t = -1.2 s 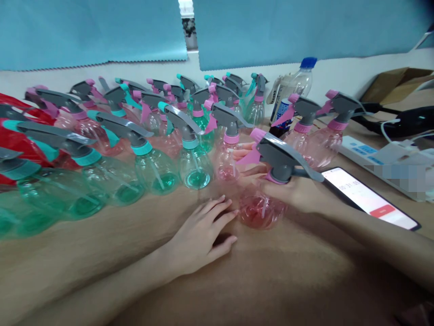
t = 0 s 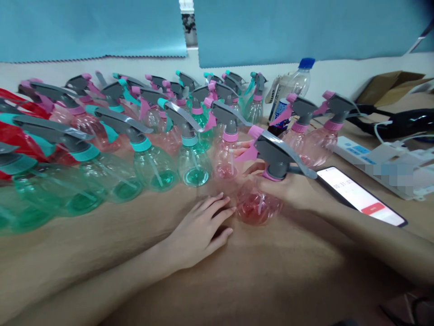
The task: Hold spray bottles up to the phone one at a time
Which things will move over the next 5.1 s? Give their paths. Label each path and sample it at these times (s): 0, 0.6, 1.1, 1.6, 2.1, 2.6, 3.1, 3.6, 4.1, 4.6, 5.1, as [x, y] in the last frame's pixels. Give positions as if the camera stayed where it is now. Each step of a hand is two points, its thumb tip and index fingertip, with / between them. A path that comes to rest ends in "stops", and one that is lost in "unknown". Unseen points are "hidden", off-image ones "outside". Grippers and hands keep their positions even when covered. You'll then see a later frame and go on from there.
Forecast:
right hand: [249, 179]/[252, 181] [250, 178]/[253, 177] [250, 179]/[252, 177] [257, 181]/[255, 180] [258, 180]/[268, 185] [258, 182]/[260, 179] [252, 181]/[250, 179] [250, 181]/[252, 178] [252, 180]/[254, 177] [258, 182]/[260, 181] [257, 179]/[259, 187]

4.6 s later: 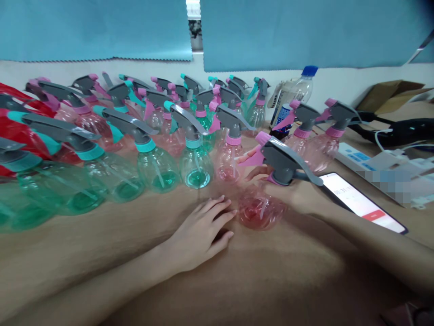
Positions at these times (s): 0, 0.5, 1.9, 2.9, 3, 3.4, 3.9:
pink spray bottle with grey trigger head: [270, 190] [270, 191] [272, 189] [270, 157] [271, 154] [268, 148] [266, 143]
left hand: [232, 234]/[238, 215] [230, 233]/[237, 213] [229, 232]/[236, 213] [228, 230]/[235, 212] [228, 230]/[236, 213] [226, 219]/[233, 209] [237, 166]/[213, 142]
right hand: [261, 186]/[263, 185] [260, 183]/[261, 191] [246, 182]/[252, 176] [261, 164]/[270, 149] [263, 160]/[271, 149] [260, 152]/[267, 143] [259, 145]/[265, 138]

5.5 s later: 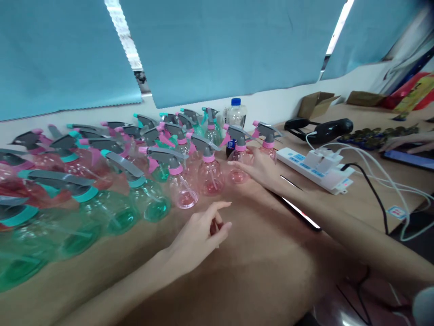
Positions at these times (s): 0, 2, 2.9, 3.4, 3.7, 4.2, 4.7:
pink spray bottle with grey trigger head: [239, 157] [236, 221] [241, 215] stops
left hand: [228, 225]/[232, 209] [205, 272]/[208, 227] [206, 268]/[209, 227] [207, 268]/[211, 234] stops
right hand: [232, 162]/[245, 148] [227, 217]/[235, 221] [231, 213]/[242, 213] [226, 213]/[231, 229] [227, 213]/[226, 214] [228, 214]/[227, 217] [227, 214]/[229, 219]

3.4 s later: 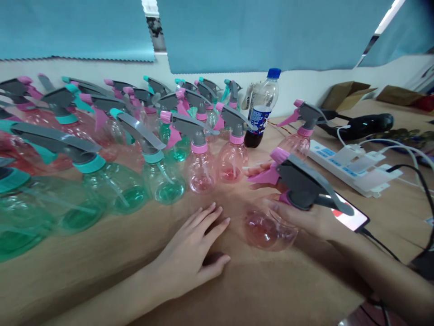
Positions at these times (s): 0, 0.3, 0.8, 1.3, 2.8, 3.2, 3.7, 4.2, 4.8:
right hand: [263, 203]/[264, 221] [264, 203]/[259, 204] [265, 204]/[259, 208] [265, 204]/[263, 209] [265, 208]/[260, 200] [262, 205]/[251, 190] [258, 203]/[254, 208] [254, 208]/[253, 201] [256, 207]/[255, 202]

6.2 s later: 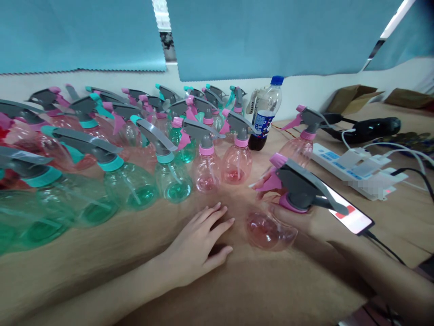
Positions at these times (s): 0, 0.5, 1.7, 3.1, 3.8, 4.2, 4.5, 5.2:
pink spray bottle with grey trigger head: [282, 210] [282, 220] [279, 213] stops
right hand: [263, 205]/[264, 212] [261, 214]/[266, 224] [259, 208]/[256, 203] [264, 206]/[261, 204] [262, 206]/[265, 215] [258, 208]/[255, 211] [259, 208]/[254, 207] [259, 208]/[259, 205]

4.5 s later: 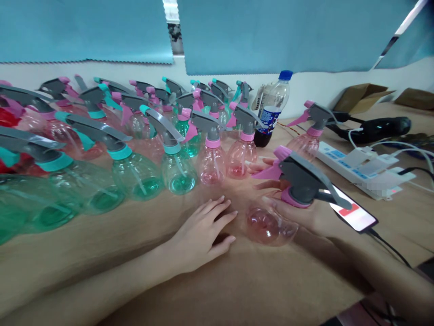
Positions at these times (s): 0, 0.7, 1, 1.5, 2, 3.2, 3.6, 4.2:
pink spray bottle with grey trigger head: [284, 205] [285, 204] [284, 204] [284, 204] [287, 205] [278, 207] [282, 210] [293, 166]
right hand: [264, 199]/[258, 199] [263, 200]/[263, 197] [262, 202]/[262, 196] [262, 201]/[263, 196] [266, 200]/[270, 207] [257, 207]/[257, 208] [268, 229]/[268, 171] [289, 176]/[293, 158]

